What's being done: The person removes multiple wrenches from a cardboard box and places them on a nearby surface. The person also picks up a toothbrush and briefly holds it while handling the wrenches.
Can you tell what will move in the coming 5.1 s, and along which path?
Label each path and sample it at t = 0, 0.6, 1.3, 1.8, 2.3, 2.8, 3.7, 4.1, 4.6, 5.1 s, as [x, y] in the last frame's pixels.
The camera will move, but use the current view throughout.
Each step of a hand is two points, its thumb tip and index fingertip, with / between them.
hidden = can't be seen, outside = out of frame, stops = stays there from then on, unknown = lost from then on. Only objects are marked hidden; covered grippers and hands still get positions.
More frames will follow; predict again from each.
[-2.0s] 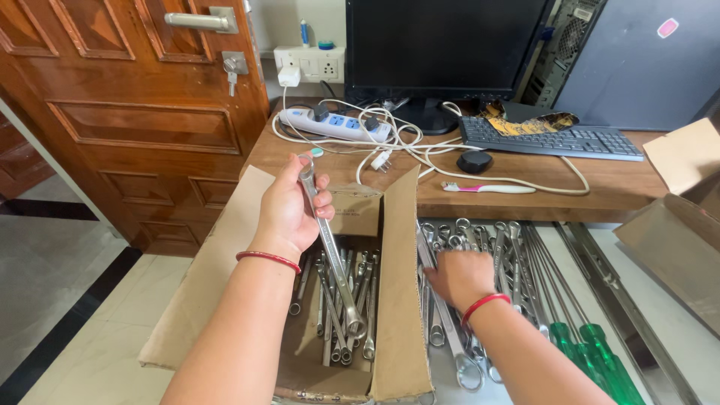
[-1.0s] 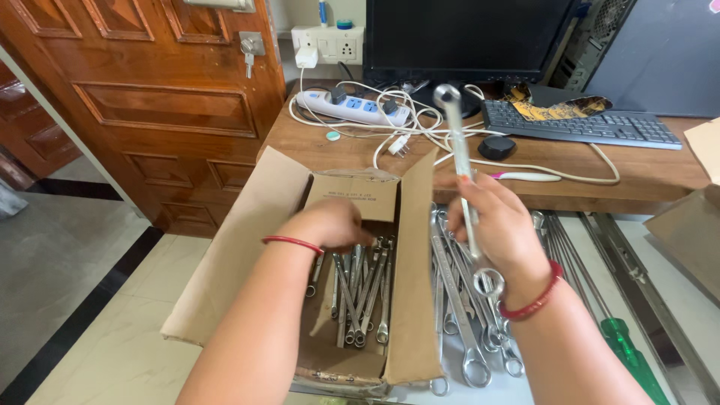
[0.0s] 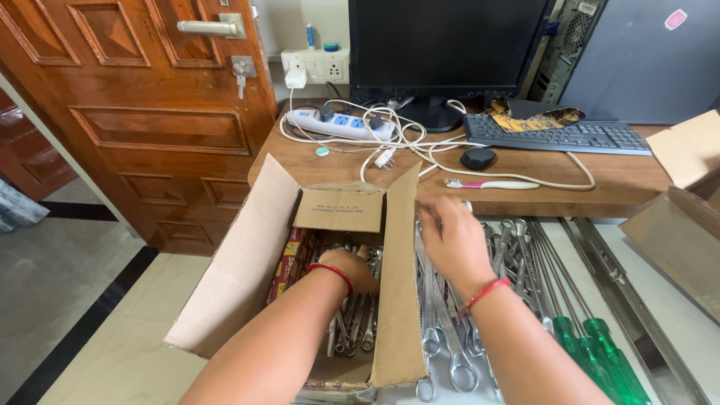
large bunch of steel wrenches: [356, 304] [337, 300] [324, 291] [333, 246] [316, 208] [319, 213] [331, 228] [329, 220] [331, 211] [341, 214]
steel ring wrench: hidden hidden hidden hidden hidden [341, 198] [449, 283] hidden hidden hidden
left hand: [384, 286]/[360, 244] [362, 276]/[360, 272] [349, 256]/[344, 251] [348, 209]/[344, 200] [306, 155]/[315, 146] [310, 156]/[319, 147] [338, 167]/[337, 175] [331, 160]/[331, 167] [323, 157]/[328, 158] [332, 162]/[344, 154]
right hand: [421, 219]/[421, 208] [357, 225]/[355, 219] [361, 204]/[356, 213] [372, 206]/[366, 207] [339, 210]/[322, 233] [349, 214]/[341, 220] [443, 281]/[443, 258] [424, 204]/[425, 184] [364, 232]/[349, 253] [368, 234]/[357, 241]

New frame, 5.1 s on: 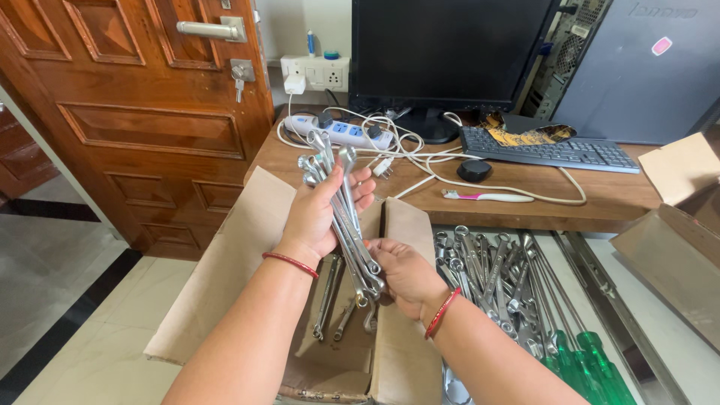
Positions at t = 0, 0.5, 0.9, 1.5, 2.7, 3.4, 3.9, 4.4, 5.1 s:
large bunch of steel wrenches: [345, 223] [354, 234] [355, 235] [356, 233] [351, 232] [351, 233] [355, 233] [361, 224] [360, 216]
steel ring wrench: [356, 225] [452, 191] [477, 262] [491, 290] hidden hidden hidden hidden hidden
steel ring wrench: hidden hidden hidden hidden [412, 175] [502, 284] hidden hidden hidden
left hand: [337, 171]/[348, 163] [353, 183]/[359, 187] [359, 186]/[366, 191] [355, 182]/[362, 186] [344, 175]/[354, 180] [344, 177]/[351, 185] [343, 178]/[351, 183] [366, 190]/[369, 178] [369, 196]/[376, 205]
right hand: [369, 244]/[358, 251] [452, 211]/[437, 213] [478, 268]/[489, 249] [471, 274]/[475, 264] [421, 206]/[414, 221] [503, 282]/[510, 269] [396, 240]/[408, 240] [363, 240]/[360, 254] [429, 224]/[413, 226]

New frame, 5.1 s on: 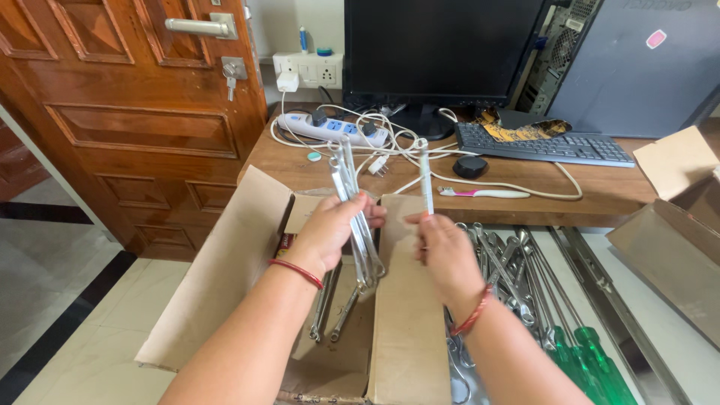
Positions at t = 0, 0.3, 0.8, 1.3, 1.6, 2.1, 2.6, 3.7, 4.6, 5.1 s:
large bunch of steel wrenches: [356, 214] [353, 216] [354, 213] [358, 214] [347, 218] [347, 219] [354, 221] [355, 230] [356, 216] hidden
steel ring wrench: [428, 197] [471, 254] hidden hidden hidden hidden hidden hidden hidden hidden
steel ring wrench: hidden hidden hidden hidden [419, 173] [461, 288] hidden hidden hidden hidden
left hand: [364, 193]/[371, 202] [354, 187]/[362, 199] [356, 183]/[363, 200] [356, 181]/[368, 196] [348, 176]/[355, 195] [343, 177]/[348, 196] [344, 177]/[354, 195] [352, 185]/[365, 189] [342, 174]/[358, 185] [364, 193]/[376, 196]
right hand: [425, 221]/[409, 223] [477, 252]/[477, 232] [447, 230]/[450, 219] [365, 229]/[383, 245] [420, 214]/[415, 231] [442, 287]/[450, 299] [404, 212]/[414, 217] [489, 259]/[489, 278] [365, 240]/[386, 253] [447, 223]/[441, 240]

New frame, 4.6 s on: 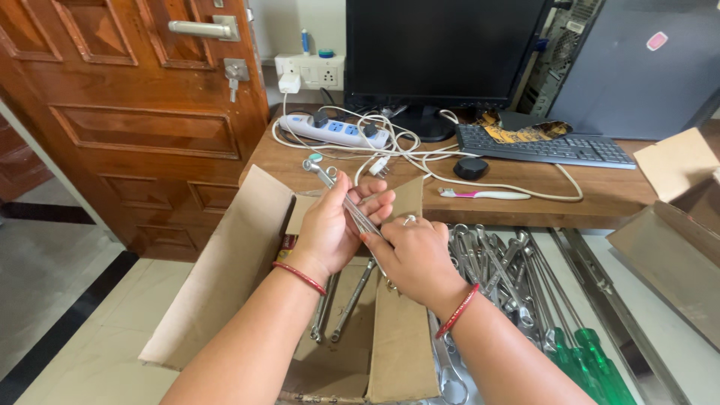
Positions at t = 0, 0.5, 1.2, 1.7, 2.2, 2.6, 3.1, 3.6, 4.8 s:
small bunch of steel wrenches: [335, 301] [335, 301] [335, 301] [335, 301] [335, 301] [335, 301] [335, 305] [336, 312] [350, 216]
small steel ring wrench: hidden [370, 212] [379, 218] [369, 195] [488, 238] [496, 266] hidden hidden hidden
left hand: [342, 174]/[358, 185] [364, 193]/[376, 196] [372, 199]/[380, 196] [366, 197]/[373, 191] [370, 208]/[366, 218] [357, 248]/[342, 241] [350, 295]/[329, 275] [356, 292]/[355, 271] [348, 193]/[357, 196]
right hand: [365, 240]/[386, 253] [447, 223]/[441, 240] [453, 235]/[463, 245] [380, 223]/[382, 239] [498, 256]/[496, 257] [500, 280]/[507, 286] [382, 225]/[377, 220] [359, 256]/[360, 251] [355, 242]/[363, 258]

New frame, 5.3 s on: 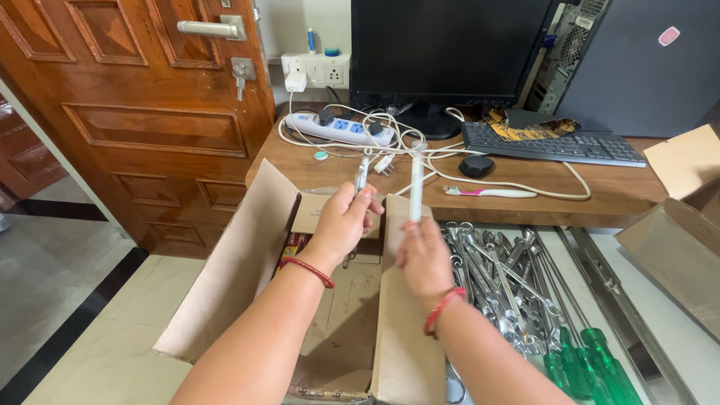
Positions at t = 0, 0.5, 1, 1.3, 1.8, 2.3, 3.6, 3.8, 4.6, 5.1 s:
small bunch of steel wrenches: [359, 202] [354, 214] [367, 218] [365, 216] hidden hidden hidden hidden hidden hidden
small steel ring wrench: [416, 197] [493, 268] hidden hidden hidden hidden hidden hidden hidden hidden
small steel ring wrench: hidden hidden hidden hidden [424, 191] [471, 274] hidden hidden hidden hidden
small steel ring wrench: hidden hidden hidden hidden [370, 225] [368, 230] [494, 264] hidden hidden hidden
steel ring wrench: hidden hidden hidden hidden hidden hidden hidden hidden [314, 306] [348, 237]
left hand: [367, 191]/[373, 199] [359, 183]/[367, 192] [373, 188]/[377, 193] [369, 188]/[375, 190] [371, 190]/[379, 193] [375, 191]/[374, 199] [328, 263]/[327, 262] [327, 264]/[327, 260] [330, 265]/[326, 262] [352, 229]/[355, 227]
right hand: [409, 228]/[402, 233] [497, 278]/[503, 286] [428, 216]/[436, 220] [369, 225]/[379, 234] [421, 224]/[413, 240] [480, 278]/[492, 291] [493, 276]/[500, 290] [494, 279]/[502, 292] [483, 267]/[501, 276] [379, 214]/[377, 201]

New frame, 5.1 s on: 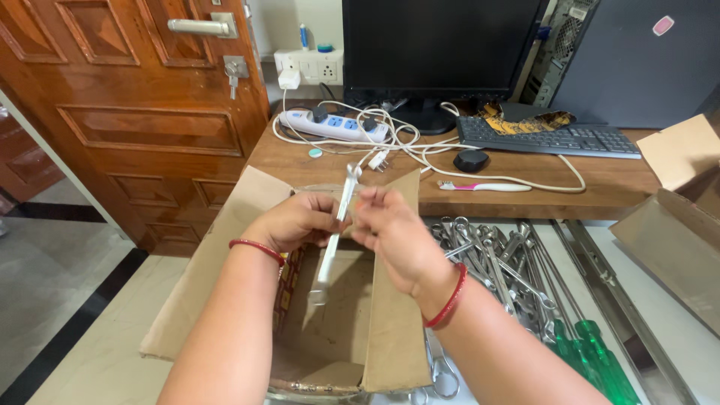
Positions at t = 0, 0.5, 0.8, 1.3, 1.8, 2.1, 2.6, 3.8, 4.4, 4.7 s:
red and yellow carton: [288, 281] [288, 281] [288, 281] [288, 281] [288, 281] [283, 283] [276, 285] [299, 267] [304, 271] [308, 245]
steel ring wrench: [335, 233] [354, 198] [396, 177] [483, 256] [475, 263] hidden hidden hidden hidden hidden
left hand: [340, 225]/[342, 223] [360, 206]/[361, 200] [366, 201]/[367, 210] [383, 228]/[377, 224] [369, 208]/[366, 208] [349, 215]/[337, 220] [281, 241]/[284, 243] [297, 251]/[288, 216] [306, 267]/[308, 240] [304, 239]/[309, 219]
right hand: [365, 209]/[362, 196] [369, 236]/[357, 241] [403, 219]/[392, 224] [490, 271]/[495, 261] [479, 274]/[484, 258] [424, 226]/[429, 203] [350, 302]/[349, 294] [337, 243]/[341, 198] [345, 228]/[354, 193] [338, 221]/[370, 181]

